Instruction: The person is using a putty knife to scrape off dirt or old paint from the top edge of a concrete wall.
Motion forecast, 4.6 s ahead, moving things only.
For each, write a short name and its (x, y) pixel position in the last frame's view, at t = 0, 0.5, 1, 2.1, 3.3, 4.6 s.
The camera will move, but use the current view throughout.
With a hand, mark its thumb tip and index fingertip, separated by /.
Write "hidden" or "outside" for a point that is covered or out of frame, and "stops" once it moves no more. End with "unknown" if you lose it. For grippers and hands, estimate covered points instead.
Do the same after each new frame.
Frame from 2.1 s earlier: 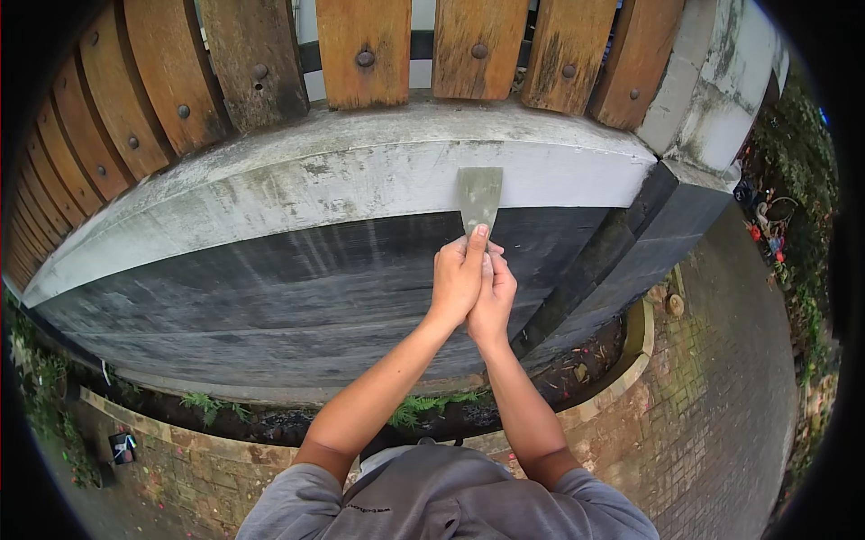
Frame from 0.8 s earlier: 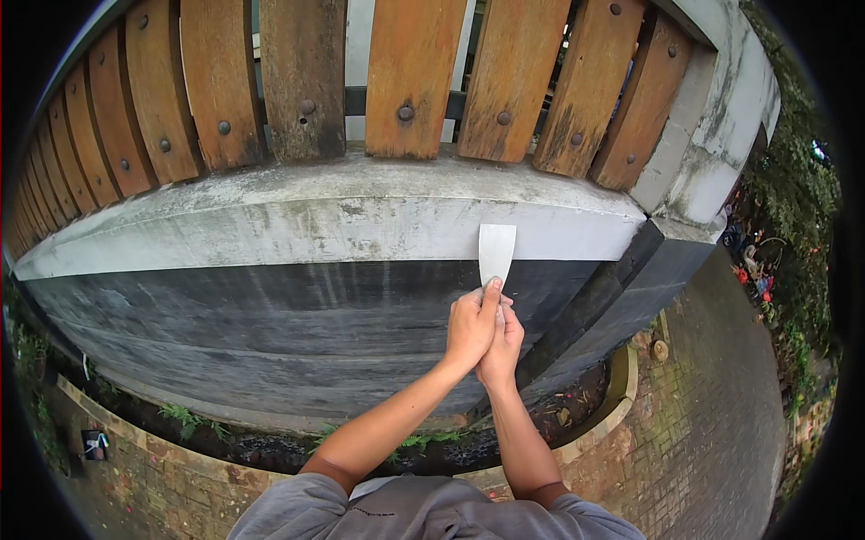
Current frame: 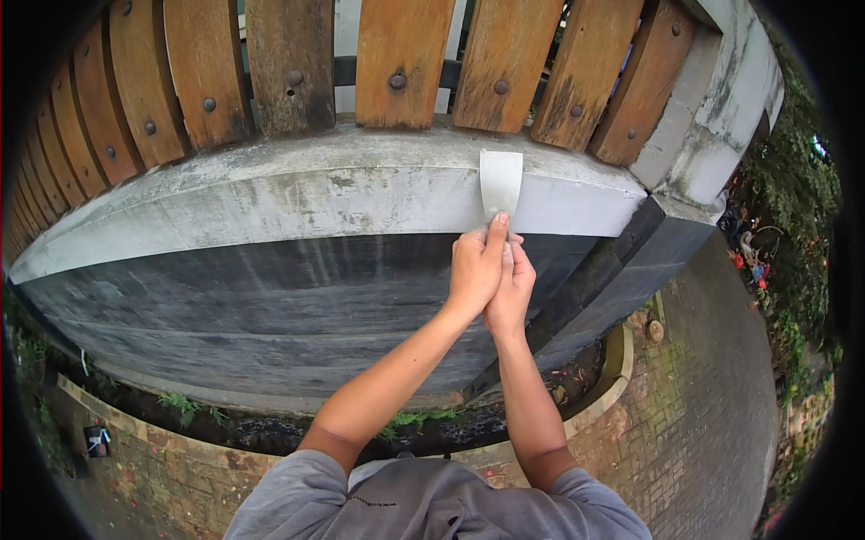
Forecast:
putty knife with black handle: (500, 209) (436, 263) (453, 252) (476, 243) (404, 224) (409, 243)
left hand: (501, 216)/(512, 244) (438, 269)/(478, 281) (450, 256)/(498, 261) (476, 245)/(530, 242) (392, 221)/(447, 214) (397, 240)/(444, 233)
right hand: (503, 245)/(487, 247) (458, 295)/(458, 285) (478, 279)/(484, 275) (512, 266)/(520, 255) (448, 239)/(441, 221) (448, 257)/(439, 242)

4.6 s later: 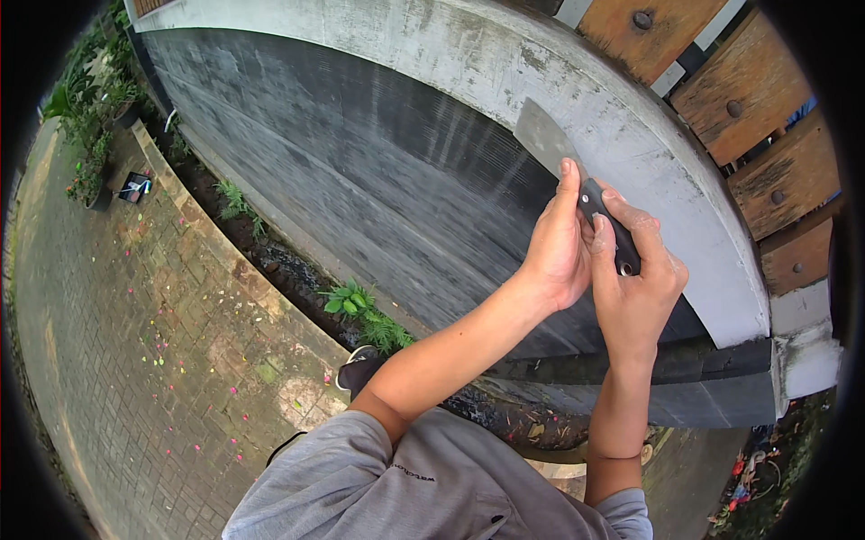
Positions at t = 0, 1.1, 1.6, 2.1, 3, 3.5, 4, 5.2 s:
putty knife with black handle: (570, 171) (552, 163) (525, 137) (491, 123) (552, 145) (592, 202) (630, 235) (629, 239)
left hand: (559, 161)/(609, 194) (532, 144)/(591, 176) (511, 117)/(567, 151) (483, 104)/(534, 141) (535, 126)/(586, 171) (576, 179)/(620, 221) (612, 206)/(659, 248) (609, 215)/(651, 259)
right hand: (602, 216)/(604, 193) (571, 208)/(574, 184) (555, 178)/(558, 156) (509, 168)/(511, 144) (571, 199)/(577, 175) (611, 258)/(620, 238) (647, 283)/(658, 265) (643, 292)/(651, 275)

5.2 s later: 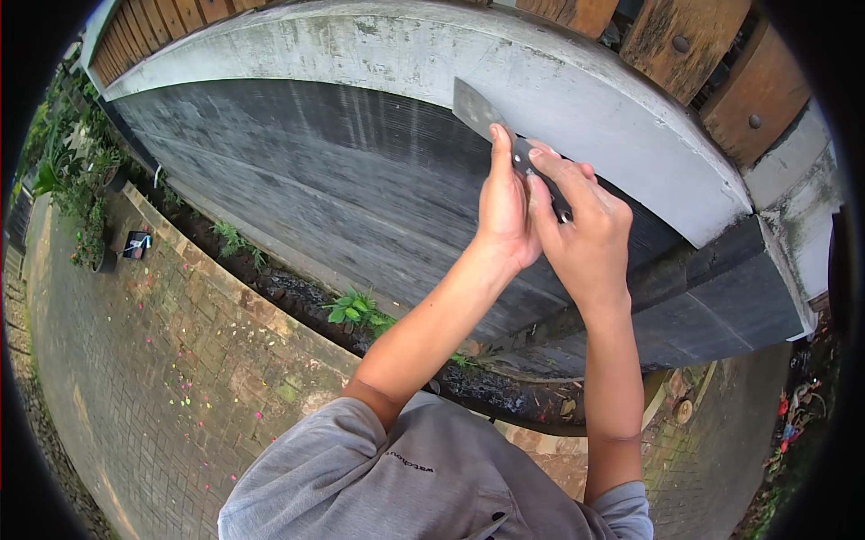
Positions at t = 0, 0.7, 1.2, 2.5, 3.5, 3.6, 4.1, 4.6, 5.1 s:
putty knife with black handle: (510, 140) (460, 106) (447, 100) (429, 83) (419, 100) (416, 94) (398, 116) (399, 110) (397, 125)
left hand: (487, 128)/(550, 155) (444, 94)/(500, 118) (425, 88)/(491, 107) (416, 72)/(472, 101) (408, 93)/(440, 147) (404, 83)/(439, 137) (393, 103)/(411, 150) (399, 99)/(420, 141) (394, 108)/(412, 151)
right hand: (544, 185)/(543, 164) (484, 144)/(485, 117) (476, 133)/(474, 108) (452, 125)/(453, 102) (422, 160)/(432, 139) (422, 153)/(432, 132) (383, 174)/(408, 145) (382, 152)/(401, 131) (374, 165)/(393, 148)

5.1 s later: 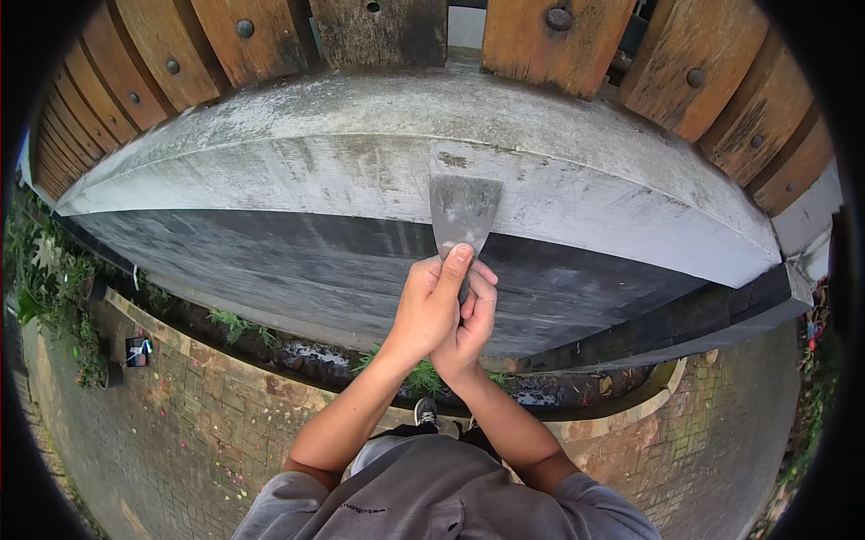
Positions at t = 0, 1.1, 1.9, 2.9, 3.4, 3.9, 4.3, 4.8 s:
putty knife with black handle: (461, 250) (466, 228) (468, 234) (627, 273) (633, 219) (522, 183) (490, 172) (504, 188)
left hand: (467, 242)/(490, 281) (470, 224)/(496, 272) (473, 229)/(497, 274) (561, 339)/(574, 344) (490, 347)/(500, 356) (436, 366)/(445, 369) (402, 389)/(413, 392) (385, 404)/(388, 413)
right hand: (443, 300)/(459, 274) (451, 280)/(470, 253) (455, 282)/(473, 257) (645, 321)/(650, 270) (663, 267)/(665, 207) (586, 223)/(573, 169) (556, 214)/(534, 165) (528, 213)/(512, 162)

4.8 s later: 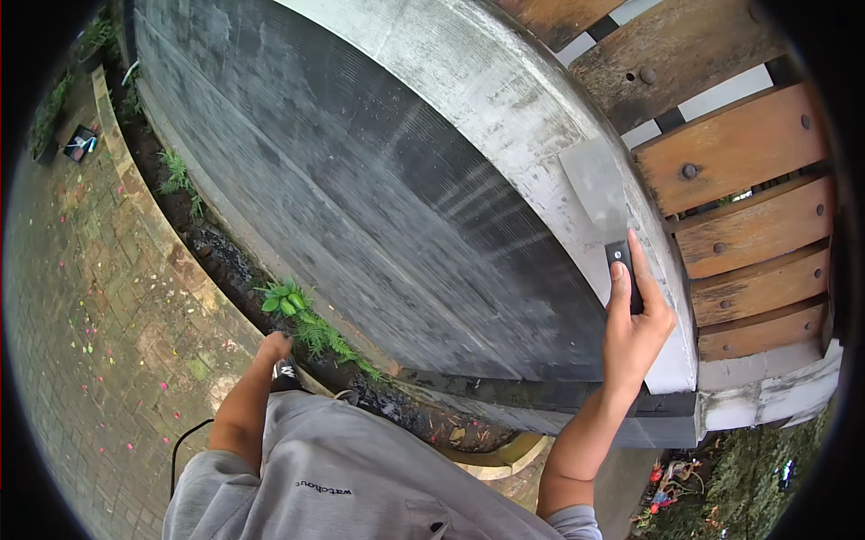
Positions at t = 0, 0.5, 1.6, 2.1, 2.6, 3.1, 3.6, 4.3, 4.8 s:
putty knife with black handle: (611, 227) (562, 182) (495, 104) (406, 44) (603, 208) (594, 275) (607, 274) (559, 196) (613, 275)
left hand: (288, 337)/(284, 347) (267, 328)/(266, 336) (192, 351)/(200, 359) (183, 228)/(189, 237) (184, 215)/(183, 224) (204, 215)/(203, 226) (193, 220)/(189, 229) (204, 222)/(200, 229) (201, 225)/(197, 232)
right hand: (614, 249)/(626, 218) (562, 219)/(579, 186) (499, 136)/(517, 128) (423, 68)/(466, 66) (621, 284)/(633, 288) (646, 351)/(640, 347) (665, 330)/(654, 331) (654, 292)/(641, 296) (661, 330)/(652, 335)

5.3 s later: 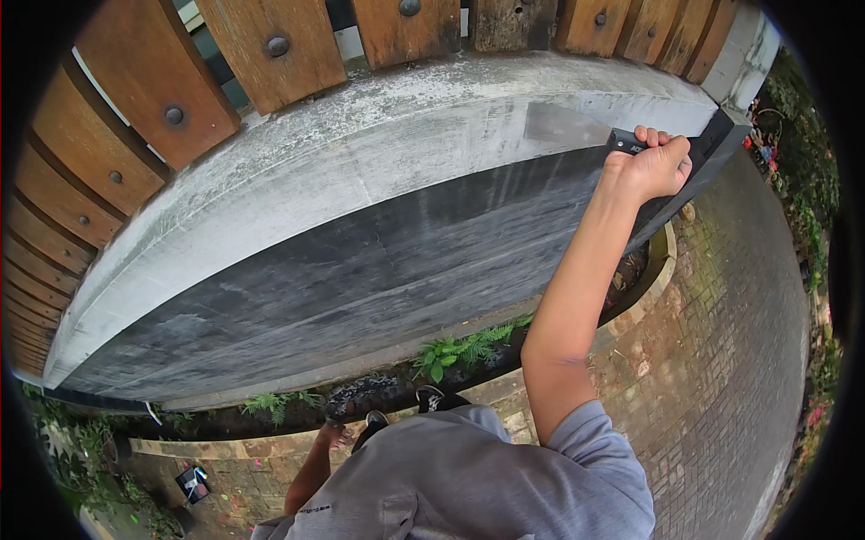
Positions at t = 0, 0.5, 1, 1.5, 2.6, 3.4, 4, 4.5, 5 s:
putty knife with black handle: (600, 136) (508, 138) (436, 278) (384, 337) (147, 346) (144, 339) (141, 336) (148, 354) (143, 350)
left hand: (342, 422)/(349, 429) (358, 398)/(360, 407) (398, 333)/(423, 322) (364, 332)/(383, 319) (270, 495)/(274, 488) (144, 361)/(155, 351) (143, 357)/(152, 351) (149, 371)/(158, 369) (142, 368)/(150, 364)
right hand: (675, 136)/(676, 149) (614, 115)/(618, 128) (516, 248)/(510, 254) (404, 340)/(399, 349) (151, 356)/(158, 359) (141, 353)/(149, 356) (139, 350)/(146, 356) (146, 363)/(151, 369) (140, 359)/(144, 364)

